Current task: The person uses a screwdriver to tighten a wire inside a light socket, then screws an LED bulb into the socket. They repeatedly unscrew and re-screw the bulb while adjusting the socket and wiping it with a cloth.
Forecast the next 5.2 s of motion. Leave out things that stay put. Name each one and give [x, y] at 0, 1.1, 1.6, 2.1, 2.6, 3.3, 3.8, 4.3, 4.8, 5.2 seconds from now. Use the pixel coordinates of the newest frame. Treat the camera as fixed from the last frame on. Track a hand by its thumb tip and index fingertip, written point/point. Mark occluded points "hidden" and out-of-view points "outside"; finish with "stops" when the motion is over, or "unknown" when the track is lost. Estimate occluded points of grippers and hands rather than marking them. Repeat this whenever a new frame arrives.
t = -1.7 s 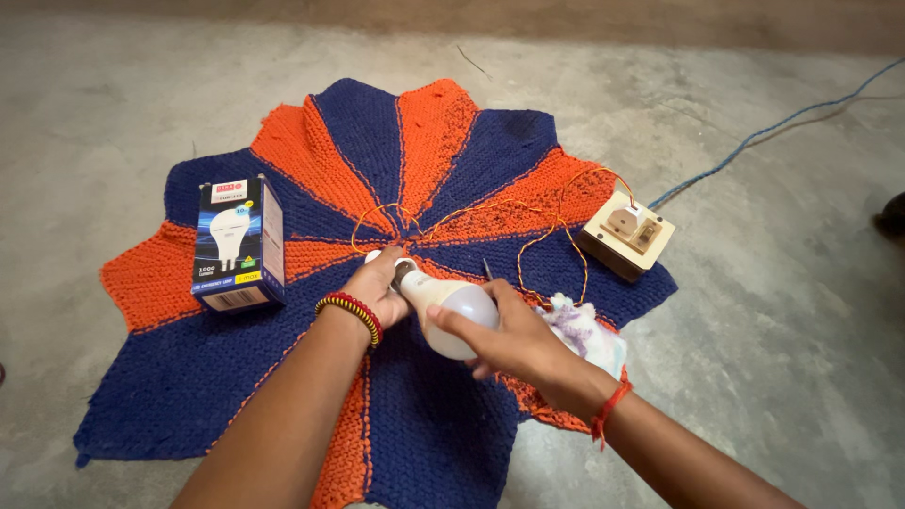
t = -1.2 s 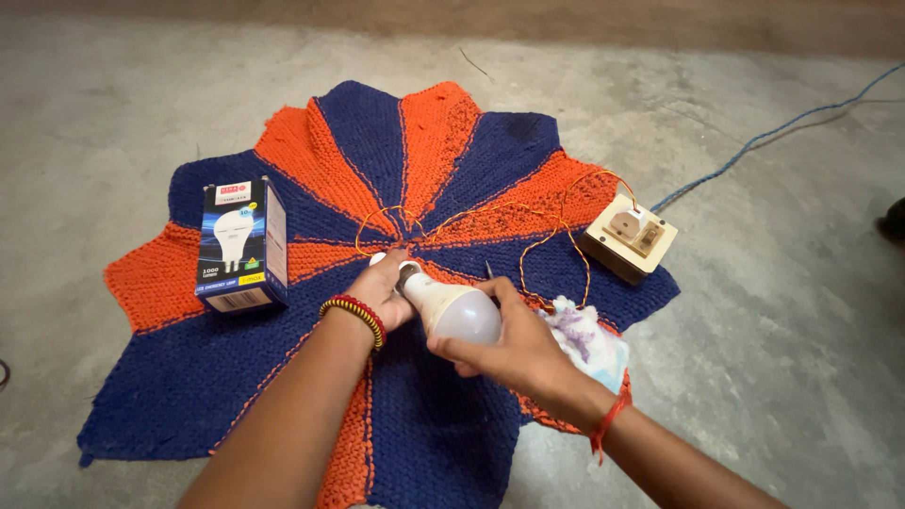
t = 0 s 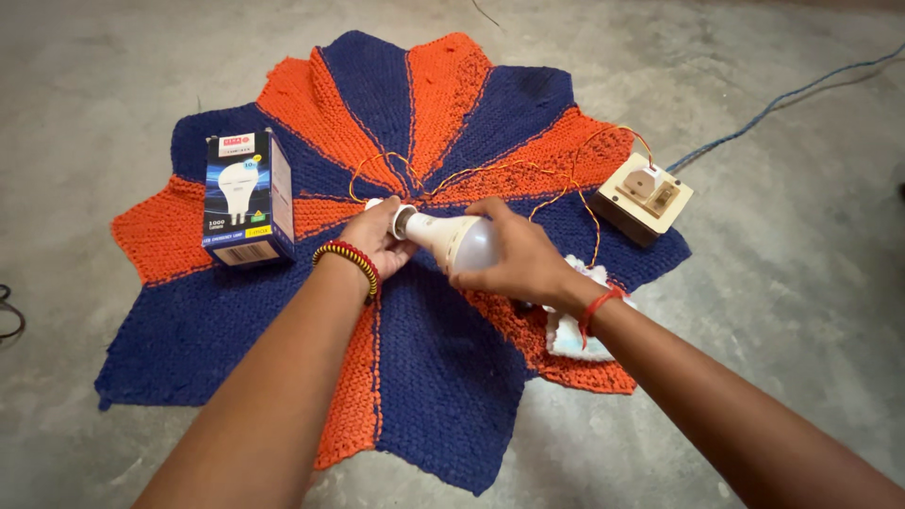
white LED bulb: [455, 242] [459, 262] [459, 262] [459, 262] [447, 258] [454, 253] [455, 247] [448, 253] [441, 257] [434, 264]
white and orange bulb socket: [402, 221] [399, 237] [399, 237] [399, 237] [398, 236] [401, 232] [392, 234] [394, 235] [389, 237] [386, 235]
white socket cap: [373, 205] hidden [375, 227] [375, 227] [376, 223] [374, 211] hidden hidden hidden hidden
left hand: [396, 195]/[403, 201] [404, 198]/[358, 153] [395, 203]/[346, 156] [377, 213]/[327, 166] [384, 221]/[382, 239] [399, 213]/[399, 216] [390, 210]/[392, 214] [390, 212]/[403, 215] [387, 214]/[394, 218] [381, 213]/[387, 216]
right hand: [456, 285]/[472, 215] [470, 225]/[486, 167] [494, 206]/[516, 154] [492, 209]/[514, 161] [449, 300]/[463, 239] [450, 289]/[465, 225] [446, 284]/[465, 220] [438, 289]/[463, 225] [417, 251]/[448, 239] [420, 268]/[464, 247]

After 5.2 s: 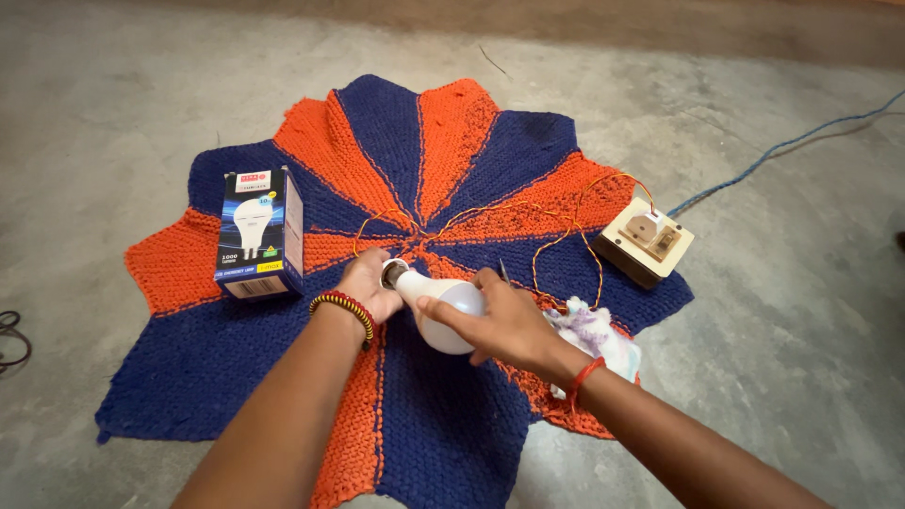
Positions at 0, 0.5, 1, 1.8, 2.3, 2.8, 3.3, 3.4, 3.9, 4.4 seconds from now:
white LED bulb: [441, 307] [443, 309] [440, 317] [444, 317] [447, 322] stops
white and orange bulb socket: [393, 273] [392, 272] [398, 272] [399, 270] [405, 275] [404, 271] [410, 272] [411, 273] stops
white socket cap: hidden hidden hidden [379, 250] [388, 257] [388, 258] [393, 258] [394, 258] stops
left hand: [389, 252]/[395, 255] [390, 253]/[389, 255] [392, 251]/[394, 254] [394, 253]/[399, 255] [405, 264]/[401, 275] [408, 263]/[367, 269] [432, 237]/[396, 214] [432, 236]/[393, 210] [418, 238]/[377, 215] [417, 239]/[378, 221]
right hand: [428, 314]/[471, 291] [425, 334]/[470, 293] [426, 341]/[457, 310] [433, 352]/[448, 309] [435, 372]/[468, 309] [433, 371]/[469, 297] [578, 211]/[615, 209] [595, 209]/[636, 189] [671, 242]/[710, 226] [655, 257]/[675, 222]

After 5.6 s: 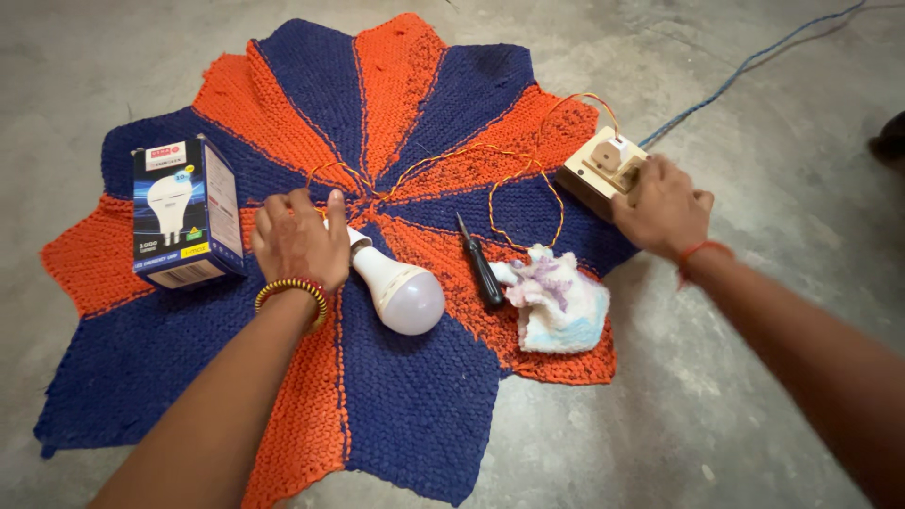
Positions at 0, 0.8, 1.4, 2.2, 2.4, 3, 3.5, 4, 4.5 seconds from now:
white LED bulb: [400, 291] [384, 270] [410, 288] [429, 292] stops
white and orange bulb socket: [355, 240] [358, 239] [349, 241] [349, 265] [348, 267] [348, 249] [357, 241] [353, 243] [328, 249]
white socket cap: hidden [338, 224] [334, 214] [388, 244] [386, 250] [388, 240] [400, 232] [397, 227] [432, 209]
left hand: [338, 198]/[303, 198] [367, 226]/[355, 248] [359, 226]/[356, 235] [378, 279]/[363, 246] [378, 287]/[369, 257] [376, 267]/[367, 234] [382, 258]/[369, 229] [385, 263]/[371, 232] [357, 266]/[345, 233]
right hand: [619, 185]/[643, 164] [347, 295]/[388, 233] [401, 321]/[421, 266] [365, 246]/[387, 248] [372, 247]/[378, 245] [386, 219]/[401, 223] [397, 208]/[399, 240] [389, 237]/[386, 212] [434, 189]/[444, 209]

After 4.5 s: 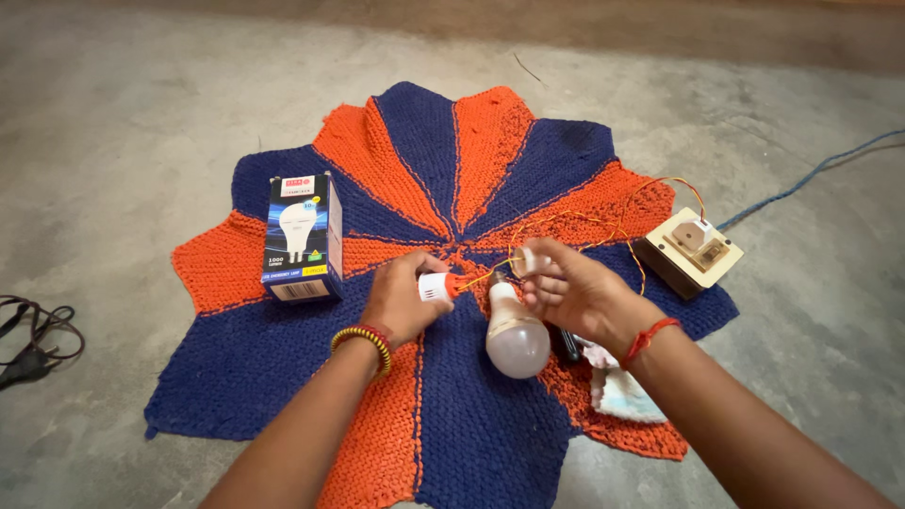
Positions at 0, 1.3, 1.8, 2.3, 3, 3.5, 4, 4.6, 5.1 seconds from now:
white and orange bulb socket: [436, 287] [449, 302] [456, 306] [456, 298] [460, 297] [448, 281] [331, 307] stops
black screwdriver: [568, 344] [555, 281] [534, 298] [676, 225] [734, 211] [720, 204] [667, 200] [615, 181] [592, 186]
white plug with orange wire: [692, 235] [692, 235] [692, 235] [692, 234] [692, 234] [690, 233] [640, 231] [594, 213] [560, 211]
left hand: [453, 305]/[445, 274] [458, 317]/[449, 284] [465, 321]/[451, 295] [463, 309]/[452, 294] [467, 308]/[456, 292] [466, 285]/[428, 270] [604, 296]/[566, 237] [613, 283]/[561, 227] [551, 253]/[545, 237]
right hand: [532, 245]/[536, 263] [556, 291]/[580, 297] [513, 308]/[526, 290] [653, 225]/[670, 239] [704, 229]/[721, 216] [691, 231]/[711, 224] [642, 232]/[661, 221] [594, 215]/[612, 205] [567, 208]/[585, 219]

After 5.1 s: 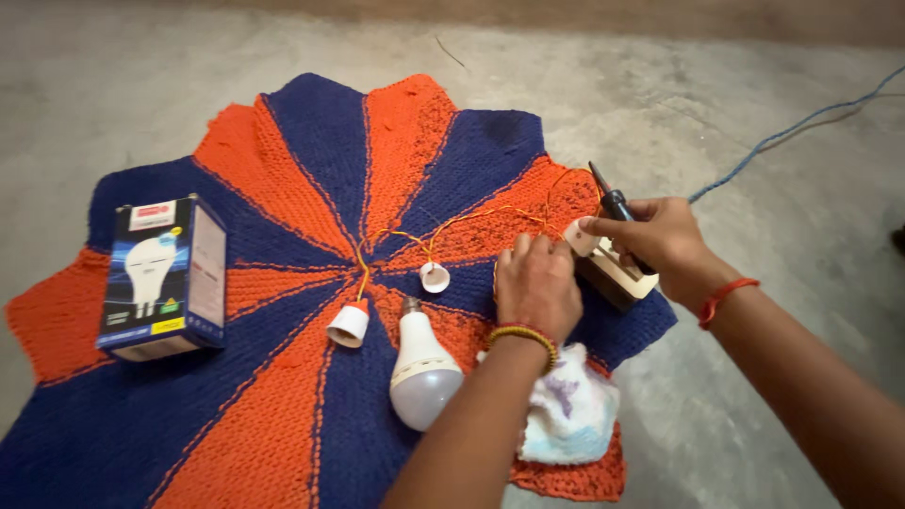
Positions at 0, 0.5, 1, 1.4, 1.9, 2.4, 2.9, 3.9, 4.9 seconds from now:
white and orange bulb socket: [349, 324] [395, 318] [432, 313] [455, 334] [465, 335] [470, 333] [469, 331] [479, 323] [480, 321]
black screwdriver: [618, 212] [550, 245] [515, 315] [522, 328] [517, 331] [526, 330] [516, 329] [522, 319] [521, 309]
white plug with orange wire: [583, 236] [602, 251] [627, 270] stops
left hand: [568, 273]/[562, 256] [462, 272]/[435, 249] [445, 329]/[426, 292] [473, 356]/[456, 316] [491, 345]/[469, 322] [496, 344]/[461, 327] [495, 343]/[465, 321] [494, 331]/[474, 305] [493, 329]/[478, 304]
right hand: [585, 228]/[604, 239] [529, 251]/[546, 273] [507, 335]/[515, 316] [518, 346]/[513, 321] [511, 349]/[505, 314] [518, 343]/[518, 318] [503, 339]/[505, 318] [510, 334]/[522, 305] [514, 316]/[515, 300]

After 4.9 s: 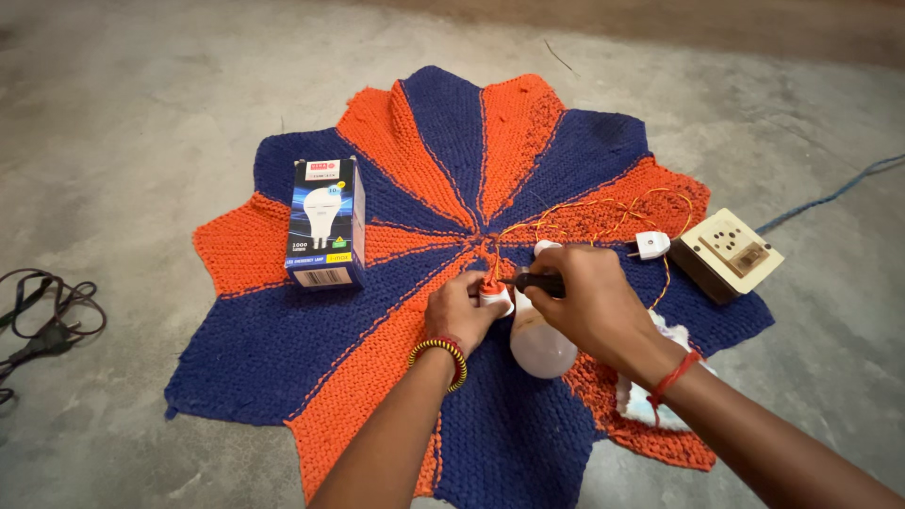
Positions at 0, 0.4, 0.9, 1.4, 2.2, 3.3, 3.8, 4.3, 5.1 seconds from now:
black screwdriver: [537, 284] [536, 282] [533, 284] [537, 284] [576, 263] [534, 254] [559, 281] [533, 278] [529, 272]
right hand: [531, 292]/[532, 275] [528, 290]/[530, 272] [527, 288]/[539, 278] [529, 291]/[534, 276] [565, 244]/[552, 262] [516, 275]/[520, 272] [548, 293]/[558, 271] [535, 292]/[529, 274] [529, 286]/[520, 266]

